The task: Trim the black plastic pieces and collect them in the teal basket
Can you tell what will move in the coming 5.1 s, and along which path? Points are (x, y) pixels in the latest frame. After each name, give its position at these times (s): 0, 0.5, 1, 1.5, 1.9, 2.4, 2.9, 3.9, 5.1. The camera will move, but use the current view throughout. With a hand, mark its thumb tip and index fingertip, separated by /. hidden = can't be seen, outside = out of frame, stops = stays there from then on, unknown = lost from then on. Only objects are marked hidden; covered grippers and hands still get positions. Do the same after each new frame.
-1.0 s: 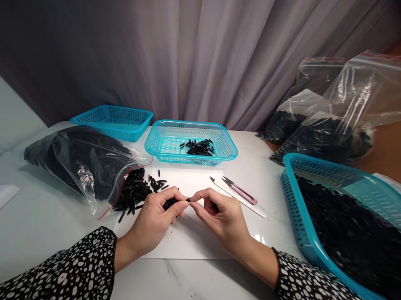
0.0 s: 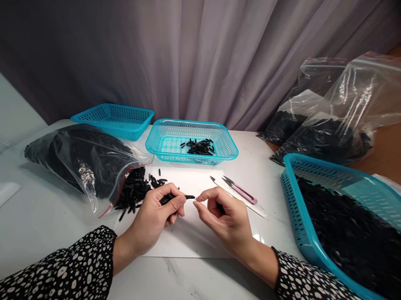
bunch of black plastic pieces: (167, 200) (169, 205) (169, 206) (171, 204) (171, 201) (167, 206) (170, 207) (168, 203) (168, 203)
handful of black plastic pieces: (220, 208) (219, 205) (215, 207) (213, 205) (211, 203) (215, 201) (215, 202) (215, 205) (212, 205)
black plastic piece: hidden hidden hidden hidden hidden hidden (183, 192) (188, 199) hidden
left hand: (190, 195)/(181, 208) (189, 201)/(188, 212) (191, 202)/(188, 213) (194, 197)/(186, 204) (196, 199)/(181, 201) (179, 179)/(183, 193) (185, 186)/(182, 191) (177, 181)/(190, 182) (186, 190)/(184, 190)
right hand: (197, 201)/(199, 206) (195, 199)/(196, 204) (194, 205)/(201, 210) (199, 190)/(200, 202) (192, 195)/(189, 198) (192, 193)/(191, 198) (199, 188)/(207, 203) (193, 199)/(189, 201) (208, 185)/(208, 197)

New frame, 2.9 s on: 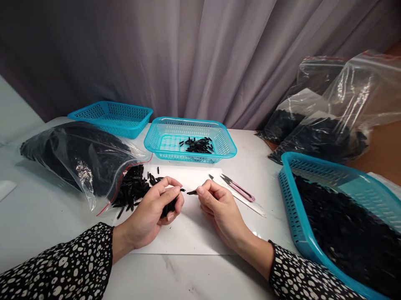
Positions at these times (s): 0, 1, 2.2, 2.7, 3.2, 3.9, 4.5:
bunch of black plastic pieces: (169, 205) (167, 200) (167, 201) (167, 195) (168, 197) (168, 192) (168, 193)
black plastic piece: (182, 190) (186, 197) hidden hidden hidden hidden hidden
left hand: (183, 184)/(180, 189) (175, 179)/(188, 180) (184, 188)/(182, 188) (189, 191)/(181, 194) (180, 200)/(181, 190) (189, 190)/(180, 191) (188, 189)/(180, 192)
right hand: (197, 186)/(205, 201) (191, 197)/(187, 199) (206, 183)/(206, 195) (192, 196)/(187, 190) (193, 193)/(188, 192) (207, 184)/(206, 193) (194, 194)/(188, 193)

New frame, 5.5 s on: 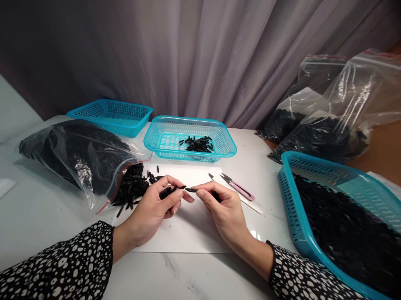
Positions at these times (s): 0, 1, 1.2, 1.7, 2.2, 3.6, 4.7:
bunch of black plastic pieces: (167, 193) (166, 193) (167, 201) (167, 199) (167, 196) (167, 200) (170, 197)
handful of black plastic pieces: (215, 197) (213, 197) (214, 197) (213, 195) (209, 199) (218, 194) (212, 204)
black plastic piece: (182, 187) (187, 191) (189, 190) (191, 188) hidden hidden hidden
black plastic piece: hidden hidden hidden hidden (185, 192) (192, 188) hidden
left hand: (187, 187)/(181, 189) (185, 185)/(179, 196) (178, 177)/(184, 188) (185, 182)/(185, 184) (190, 187)/(180, 203) (188, 185)/(181, 196) (191, 190)/(183, 205)
right hand: (196, 188)/(192, 193) (193, 192)/(187, 190) (193, 190)/(188, 191) (196, 186)/(196, 196) (189, 195)/(184, 189) (196, 185)/(194, 191) (203, 182)/(203, 195)

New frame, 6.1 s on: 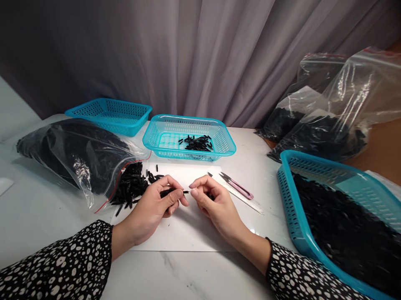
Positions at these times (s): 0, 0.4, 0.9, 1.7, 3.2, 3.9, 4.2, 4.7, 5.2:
left hand: (188, 187)/(180, 193) (187, 184)/(181, 189) (182, 179)/(182, 181) (186, 185)/(178, 190) (189, 188)/(180, 194) (186, 183)/(176, 193) (180, 182)/(180, 187) (188, 185)/(185, 195) (189, 190)/(185, 199)
right hand: (191, 188)/(193, 192) (190, 192)/(186, 193) (191, 189)/(189, 195) (204, 179)/(205, 192) (182, 197)/(183, 195) (191, 190)/(187, 189) (191, 189)/(189, 191) (191, 191)/(187, 190) (190, 195)/(191, 199)

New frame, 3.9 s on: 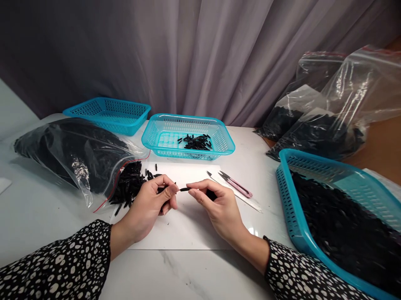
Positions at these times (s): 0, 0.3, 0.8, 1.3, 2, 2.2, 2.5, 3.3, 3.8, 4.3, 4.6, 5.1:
bunch of black plastic pieces: (163, 196) (163, 199) (165, 193) (166, 195) (166, 197) (167, 196) (164, 195) (161, 192) (163, 194) (161, 187) (163, 196) (156, 189)
handful of black plastic pieces: (211, 195) (212, 195) (211, 196) (211, 201) (210, 202) (210, 202) (208, 207) (214, 203) (214, 201) (230, 202) hidden hidden
black plastic piece: (185, 189) (186, 189) (187, 190) (187, 192) (187, 195) (187, 196) (186, 194) (182, 188) (185, 189) (205, 187) hidden hidden
left hand: (185, 182)/(174, 192) (178, 181)/(179, 186) (186, 184)/(183, 194) (188, 189)/(184, 198) (187, 192)/(183, 202) (188, 192)/(183, 201) (185, 186)/(179, 197) (181, 183)/(175, 195) (182, 186)/(177, 195) (181, 181)/(179, 188) (178, 183)/(180, 182) (180, 183)/(173, 183)
right hand: (189, 189)/(186, 188) (190, 188)/(188, 190) (189, 190)/(186, 189) (189, 194)/(189, 198) (189, 197)/(191, 202) (190, 199)/(193, 203) (190, 207)/(192, 212) (197, 191)/(190, 195) (198, 187)/(198, 205) (208, 191)/(206, 196) (330, 198)/(324, 196) (195, 189)/(182, 184)

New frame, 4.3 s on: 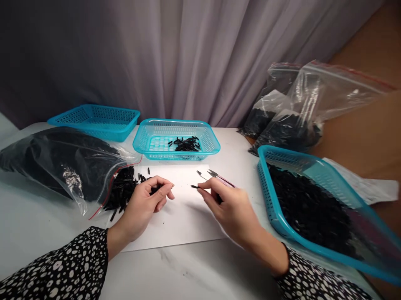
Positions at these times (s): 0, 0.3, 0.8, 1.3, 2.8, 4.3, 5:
bunch of black plastic pieces: (155, 190) (157, 198) (151, 192) (151, 190) (158, 199) (154, 192) hidden
left hand: (174, 183)/(172, 189) (171, 185)/(172, 184) (172, 185)/(166, 185) (170, 183)/(167, 185) (174, 180)/(170, 184) (173, 183)/(166, 190) (144, 231)/(145, 238)
right hand: (198, 190)/(197, 194) (295, 185)/(292, 185) (186, 189)/(174, 186) (180, 187)/(174, 181) (180, 187)/(175, 191) (180, 190)/(175, 188) (181, 187)/(180, 186)

